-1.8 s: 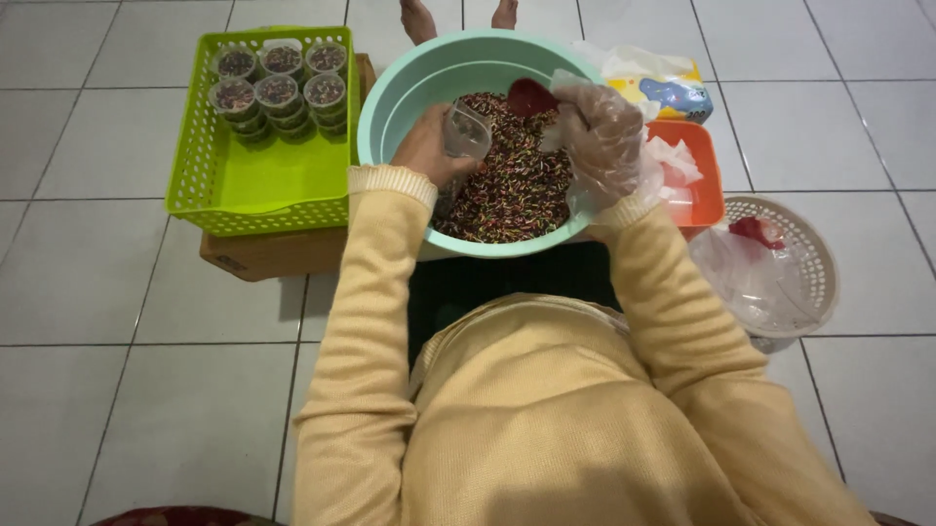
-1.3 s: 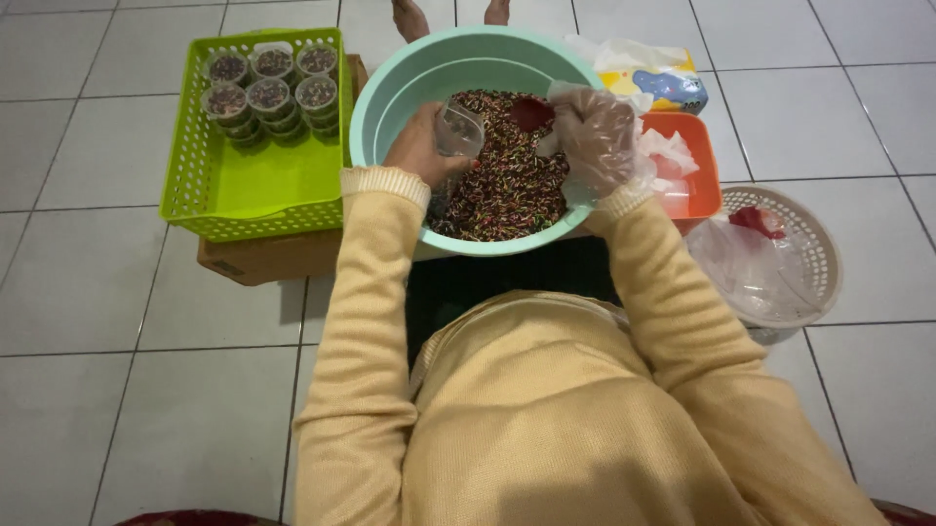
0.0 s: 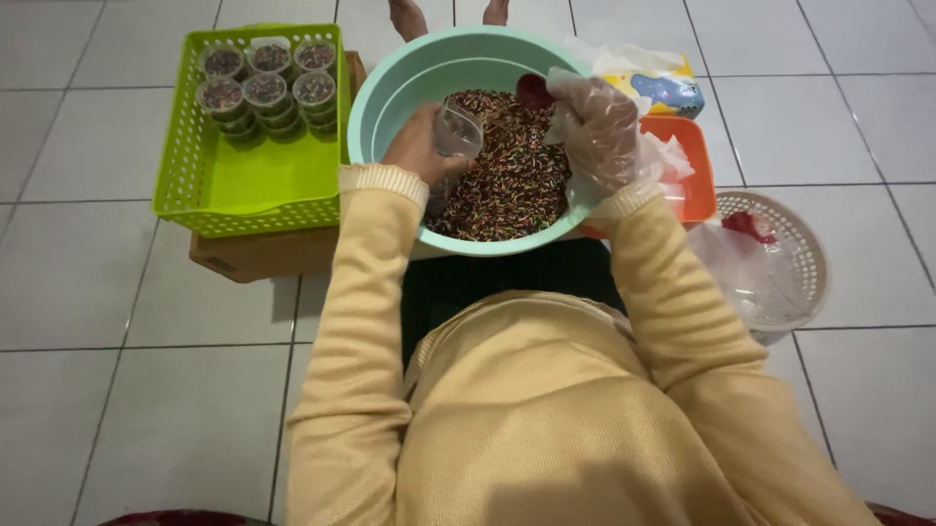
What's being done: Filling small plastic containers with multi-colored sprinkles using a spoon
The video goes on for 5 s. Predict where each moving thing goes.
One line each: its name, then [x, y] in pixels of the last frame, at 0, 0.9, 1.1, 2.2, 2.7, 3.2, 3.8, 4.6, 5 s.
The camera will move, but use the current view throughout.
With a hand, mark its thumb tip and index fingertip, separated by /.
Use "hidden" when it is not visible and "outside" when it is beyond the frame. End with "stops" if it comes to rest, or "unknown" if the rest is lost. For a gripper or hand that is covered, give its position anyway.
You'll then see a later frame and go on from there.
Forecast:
dark red plastic spoon: [538, 92] [489, 96] [519, 102] [525, 117] [497, 102] [526, 109] [501, 97] [533, 103] [533, 109]
right hand: [571, 94]/[543, 88] [532, 92]/[520, 90] [549, 91]/[531, 93] [560, 89]/[553, 96] [578, 103]/[541, 93] [557, 98]/[536, 95] [551, 89]/[537, 90] [573, 95]/[549, 96] [582, 92]/[568, 95]

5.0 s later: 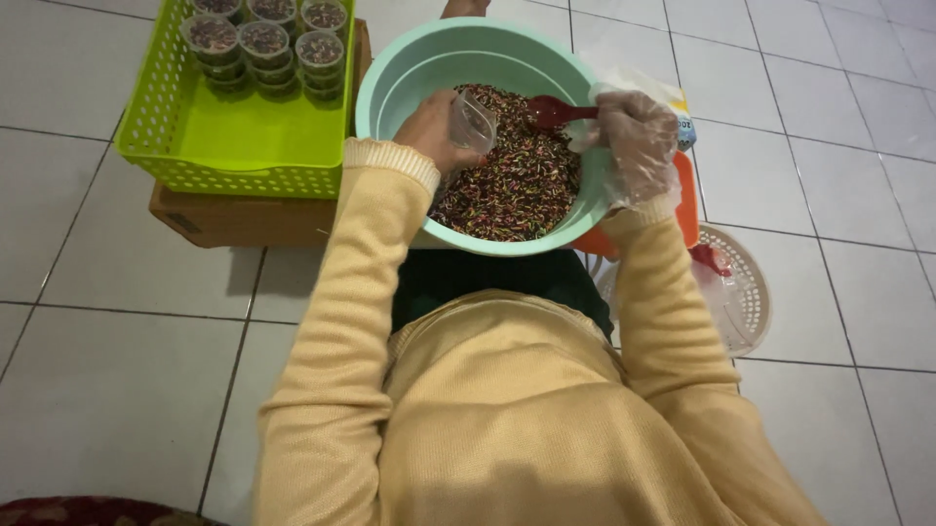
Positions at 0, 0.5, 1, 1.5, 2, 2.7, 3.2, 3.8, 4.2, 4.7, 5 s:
dark red plastic spoon: [556, 113] [561, 97] [560, 108] [550, 113] [563, 93] [556, 100] [555, 79] [557, 110] [555, 112] [555, 89] [554, 116]
left hand: [484, 164]/[463, 106] [484, 162]/[462, 105] [484, 161]/[467, 110] [482, 166]/[457, 101] [476, 166]/[456, 104] [474, 166]/[447, 97] [469, 163]/[448, 96] [469, 154]/[451, 99] stops
right hand: [607, 104]/[594, 105] [603, 93]/[585, 98] [599, 106]/[578, 107] [615, 113]/[595, 105] [594, 84]/[578, 82] [590, 97]/[572, 97] [586, 91]/[572, 83] [582, 109]/[560, 107] [591, 100]/[570, 103] [570, 106]/[571, 83] [582, 112]/[566, 115]

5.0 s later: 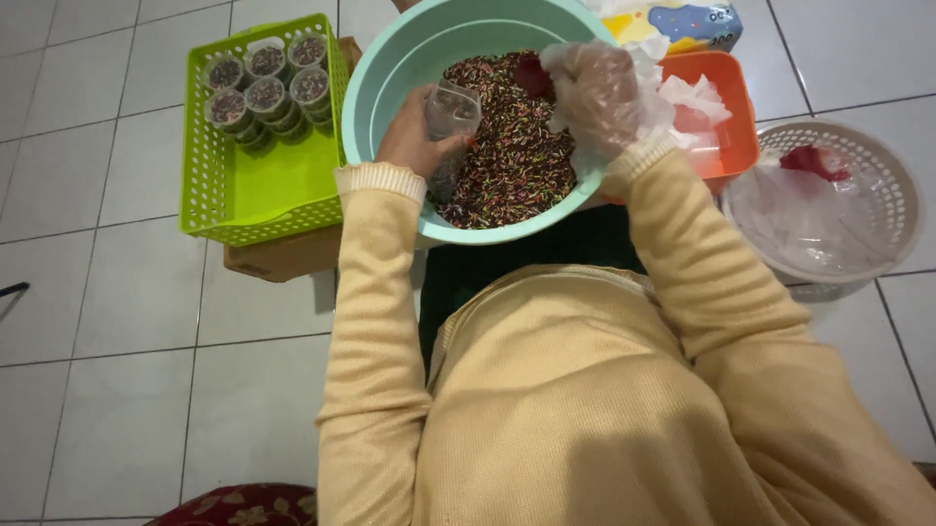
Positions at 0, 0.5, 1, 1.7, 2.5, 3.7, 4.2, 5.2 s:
dark red plastic spoon: [534, 76] [504, 74] [518, 49] [543, 66] [517, 82] [520, 76] [483, 54] [495, 24]
left hand: [469, 142]/[437, 90] [469, 142]/[438, 91] [472, 143]/[438, 90] [477, 149]/[439, 90] [483, 143]/[452, 94] [479, 149]/[443, 83] [478, 147]/[455, 80] [461, 127]/[460, 122]
right hand: [564, 61]/[546, 71] [540, 51]/[512, 55] [551, 113]/[525, 43] [588, 31]/[565, 47] [556, 83]/[525, 76] [562, 54]/[542, 62] [530, 30]/[521, 13] [539, 20]/[538, 15]

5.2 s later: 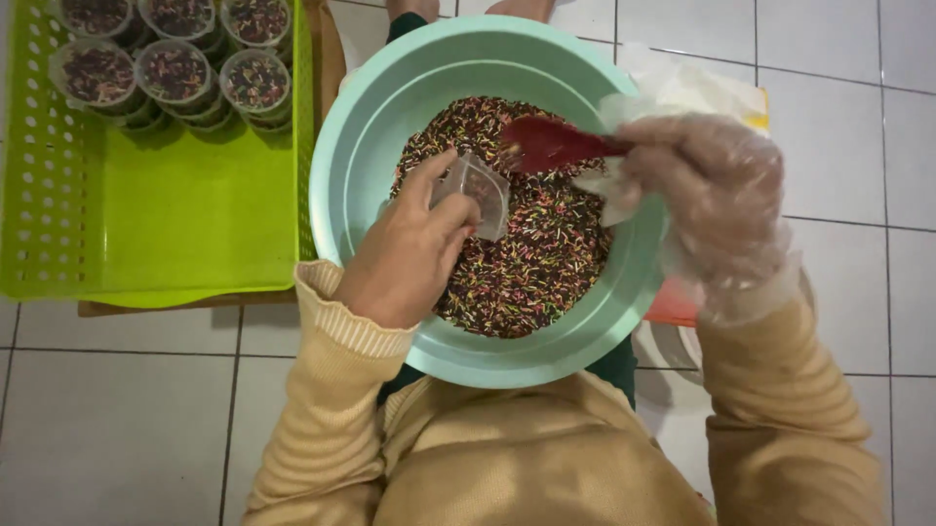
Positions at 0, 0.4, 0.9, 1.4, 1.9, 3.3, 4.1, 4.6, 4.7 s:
dark red plastic spoon: [556, 143] [564, 136] [552, 147] [579, 208] [556, 236] [610, 211] [612, 241] [631, 226] [612, 203]
left hand: [464, 226]/[465, 222] [455, 226]/[465, 223] [463, 224]/[468, 221] [466, 224]/[472, 223] [462, 217]/[461, 213] [443, 214]/[461, 211] [451, 209]/[464, 213] [446, 215]/[466, 202] [445, 214]/[465, 203]
right hand: [618, 170]/[616, 158] [625, 147]/[603, 132] [632, 157]/[617, 151] [637, 230]/[625, 215] [619, 230]/[597, 214] [653, 222]/[627, 210] [661, 241]/[645, 242] [649, 256]/[662, 246] [652, 206]/[619, 192]

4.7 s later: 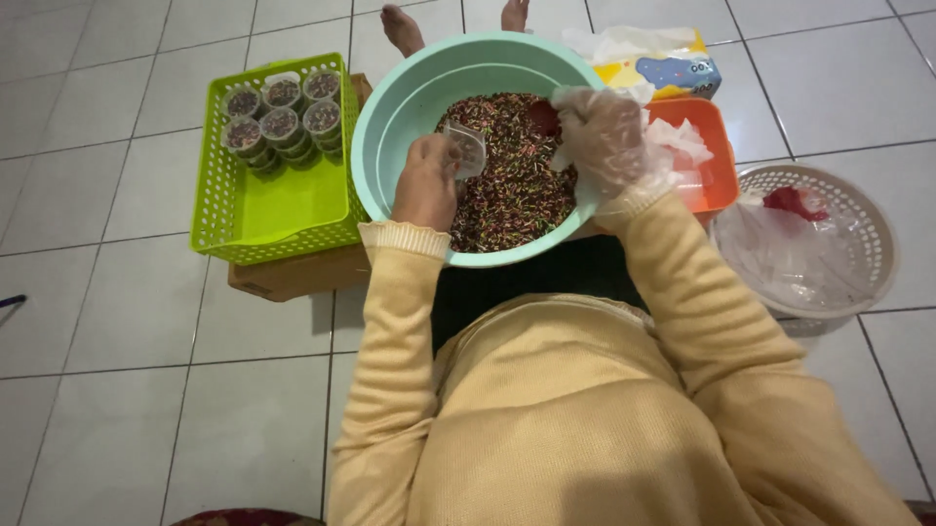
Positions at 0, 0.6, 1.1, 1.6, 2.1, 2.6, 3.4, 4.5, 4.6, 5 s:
dark red plastic spoon: [544, 115] [512, 99] [531, 106] [507, 128] [520, 103] [510, 103] [511, 108] [517, 126] [519, 126] [462, 127]
left hand: [444, 168]/[455, 156] [450, 161]/[460, 159] [460, 167]/[466, 152] [463, 164]/[468, 151] [466, 167]/[468, 154] [464, 171]/[462, 159] [452, 167]/[457, 163] stops
right hand: [572, 108]/[546, 107] [557, 118]/[530, 94] [551, 83]/[525, 72] [534, 124]/[515, 114] [542, 102]/[528, 102] [543, 91]/[531, 89] [543, 119]/[520, 111] [544, 125]/[530, 124] [545, 120]/[531, 120] [516, 127]/[486, 118]

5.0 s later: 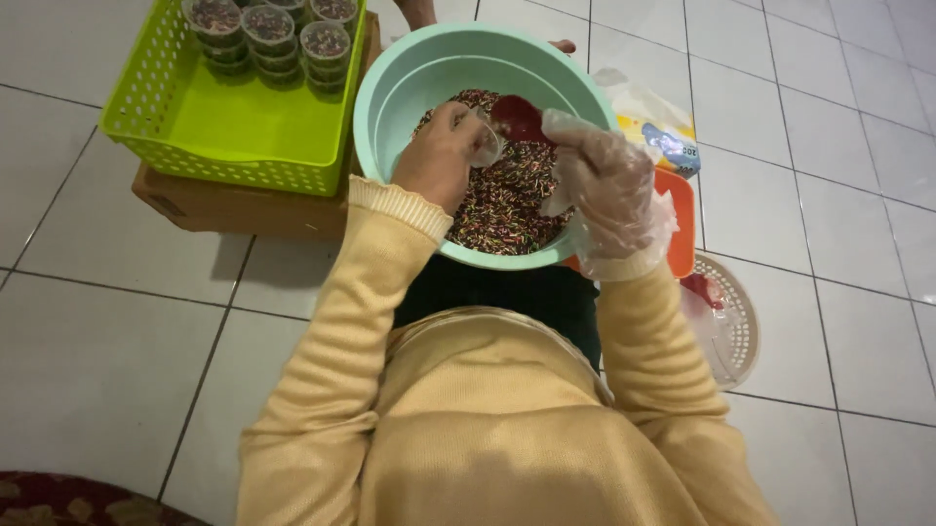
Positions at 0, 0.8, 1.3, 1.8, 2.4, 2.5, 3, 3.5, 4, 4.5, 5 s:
dark red plastic spoon: [521, 120] [540, 135] [534, 102] [535, 133] [561, 140] [565, 140] [579, 122] [552, 137] [576, 136] [555, 129] [575, 129]
right hand: [575, 142]/[549, 121] [581, 139]/[564, 135] [572, 122]/[551, 107] [578, 143]/[557, 146] [594, 154]/[571, 142] [597, 149]/[575, 138] [606, 143]/[588, 130] [572, 149]/[563, 153] [599, 143]/[584, 134] [574, 149]/[562, 141] [597, 145]/[585, 129]

